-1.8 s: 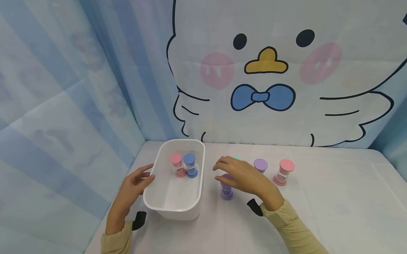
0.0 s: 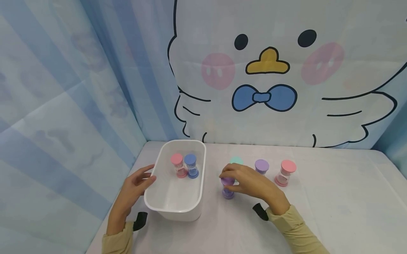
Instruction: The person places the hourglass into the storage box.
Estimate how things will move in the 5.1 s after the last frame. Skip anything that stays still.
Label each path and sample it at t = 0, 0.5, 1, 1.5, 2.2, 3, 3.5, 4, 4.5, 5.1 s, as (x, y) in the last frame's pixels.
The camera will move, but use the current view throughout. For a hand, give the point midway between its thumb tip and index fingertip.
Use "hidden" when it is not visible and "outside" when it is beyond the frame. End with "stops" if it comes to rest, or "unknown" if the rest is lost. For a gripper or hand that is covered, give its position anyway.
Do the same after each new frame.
purple hourglass: (228, 188) (225, 179) (222, 171) (220, 167) (217, 160) (207, 156) (200, 156) (193, 158) (185, 161) (180, 163)
right hand: (224, 184) (221, 176) (220, 169) (218, 164) (214, 157) (204, 152) (197, 151) (189, 154) (180, 158) (173, 159)

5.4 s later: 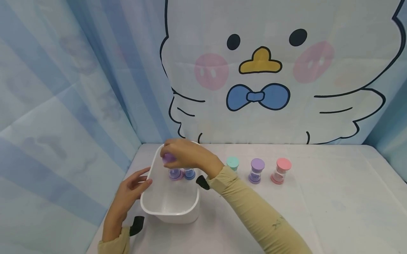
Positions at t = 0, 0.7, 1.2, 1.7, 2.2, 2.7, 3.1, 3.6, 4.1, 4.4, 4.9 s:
purple hourglass: (172, 166) (172, 171) (172, 175) (173, 180) stops
right hand: (166, 163) (165, 168) (164, 172) (167, 176) (168, 178) (167, 177) (166, 174) (169, 169) (181, 166) (190, 164) (200, 160)

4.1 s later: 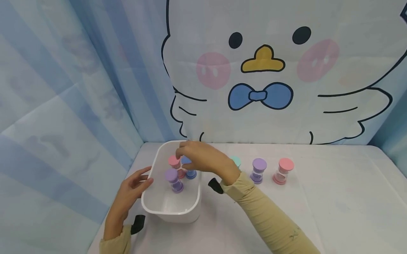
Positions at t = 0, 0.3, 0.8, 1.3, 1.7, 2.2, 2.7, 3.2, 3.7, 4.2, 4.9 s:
mint green hourglass: (235, 168) (235, 168) (235, 168) (235, 168) (235, 168) (235, 168) (233, 169) (233, 168) (230, 163) (227, 160) (222, 155)
right hand: (182, 165) (191, 163) (201, 159) (213, 159) (221, 159) (228, 163) (230, 164) (229, 163) (227, 158) (224, 156) (219, 152)

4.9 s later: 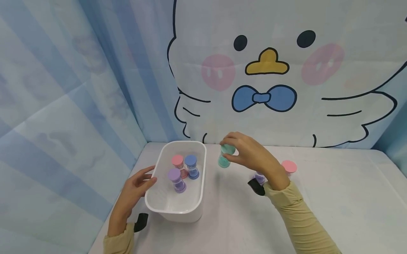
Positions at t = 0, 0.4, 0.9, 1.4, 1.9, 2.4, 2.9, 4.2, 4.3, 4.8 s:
mint green hourglass: (226, 155) (223, 153) (217, 149) (211, 149) (204, 151) (199, 154) (197, 161) (193, 174) (193, 175) (193, 178)
right hand: (223, 152) (220, 150) (215, 147) (208, 147) (202, 148) (197, 151) (194, 158) (189, 171) (189, 171) (188, 176)

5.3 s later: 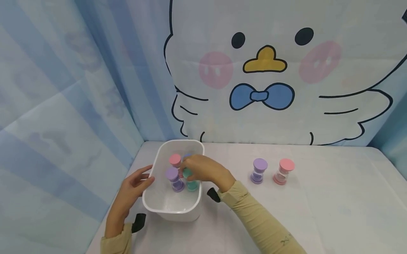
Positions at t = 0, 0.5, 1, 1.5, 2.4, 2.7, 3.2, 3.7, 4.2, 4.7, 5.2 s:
purple hourglass: (258, 171) (258, 171) (258, 171) (258, 171) (258, 171) (258, 171) (258, 171) (259, 172) (259, 172) (253, 167) (243, 165)
right hand: (187, 180) (185, 174) (195, 170) (207, 165) (235, 164) (241, 164) (249, 166) (253, 167) (255, 167) (249, 163) (240, 160)

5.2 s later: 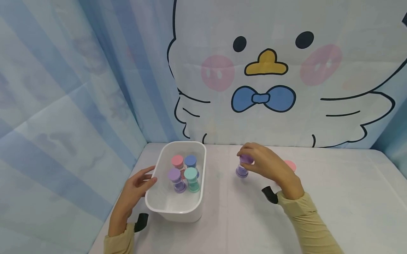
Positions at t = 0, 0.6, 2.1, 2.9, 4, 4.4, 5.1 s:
purple hourglass: (244, 166) (230, 163) (206, 160) (193, 168) (190, 178) (190, 180) (191, 186)
right hand: (241, 161) (227, 159) (202, 156) (189, 163) (184, 175) (184, 177) (185, 182)

